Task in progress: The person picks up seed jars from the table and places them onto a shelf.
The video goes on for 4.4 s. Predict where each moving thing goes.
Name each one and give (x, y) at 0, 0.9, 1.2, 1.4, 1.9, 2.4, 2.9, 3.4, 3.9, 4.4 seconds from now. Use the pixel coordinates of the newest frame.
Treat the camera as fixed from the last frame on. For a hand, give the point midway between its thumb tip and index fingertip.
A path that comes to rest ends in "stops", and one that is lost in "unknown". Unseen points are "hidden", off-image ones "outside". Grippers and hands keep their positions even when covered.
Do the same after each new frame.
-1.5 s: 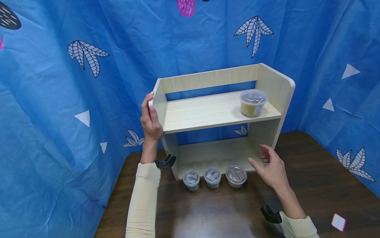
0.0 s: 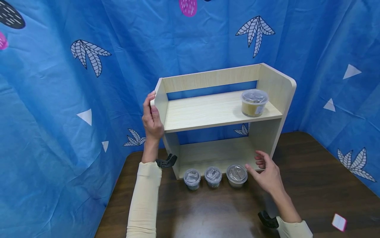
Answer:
right hand: (252, 160) (248, 163) (247, 164) (246, 165) (245, 167) (243, 168) (242, 170) (241, 171) (240, 173) (239, 175)

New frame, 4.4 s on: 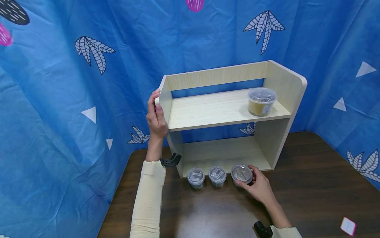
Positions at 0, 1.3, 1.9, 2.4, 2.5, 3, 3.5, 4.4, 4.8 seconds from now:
clear plastic seed jar with yellow seeds: (242, 176) (242, 175) (242, 174) (243, 173) (243, 173) (245, 172) (245, 171) (247, 169) (246, 168)

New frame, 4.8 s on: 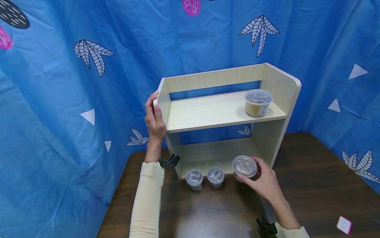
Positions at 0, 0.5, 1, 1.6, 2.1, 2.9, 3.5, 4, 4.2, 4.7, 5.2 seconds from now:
clear plastic seed jar with yellow seeds: (244, 168) (246, 166) (246, 164) (247, 162) (248, 159) (250, 157) (250, 153) (251, 151) (251, 150) (251, 146) (253, 143)
right hand: (246, 167) (248, 166) (248, 164) (249, 161) (251, 159) (253, 155) (253, 151) (254, 149) (255, 148) (254, 145) (256, 141)

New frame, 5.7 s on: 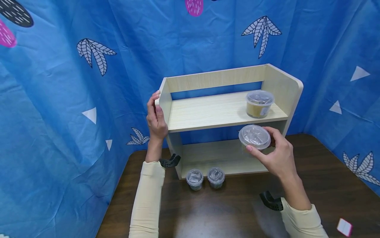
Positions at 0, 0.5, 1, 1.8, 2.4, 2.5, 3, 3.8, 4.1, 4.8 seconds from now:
clear plastic seed jar with yellow seeds: (254, 140) (254, 136) (254, 133) (252, 128) (252, 124) (252, 123) (247, 121) (244, 119) (242, 118) (237, 115)
right hand: (258, 137) (259, 133) (258, 129) (255, 123) (255, 120) (255, 119) (251, 116) (246, 113) (245, 112) (238, 110)

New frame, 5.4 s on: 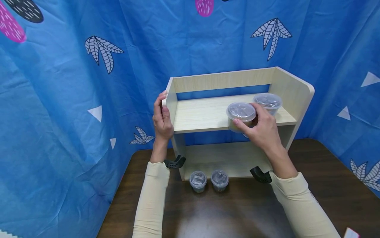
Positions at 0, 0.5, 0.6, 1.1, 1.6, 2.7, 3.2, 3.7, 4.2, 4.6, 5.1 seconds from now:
clear plastic seed jar with yellow seeds: (241, 117) (238, 115) (237, 115) (232, 113) (230, 112) (228, 110) stops
right hand: (243, 112) (239, 110) (238, 110) (235, 108) (232, 107) (229, 105) (231, 105) (236, 108) (241, 112) (243, 116) (245, 122)

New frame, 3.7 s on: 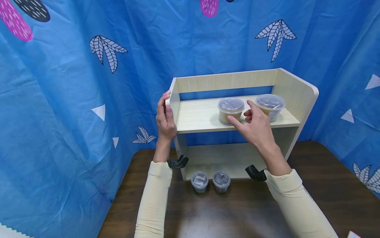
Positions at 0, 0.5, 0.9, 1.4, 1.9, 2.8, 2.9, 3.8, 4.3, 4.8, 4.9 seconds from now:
right hand: (239, 109) (244, 113) (247, 117) (249, 123) (251, 127) (249, 135) (250, 136) (249, 141) (247, 144) stops

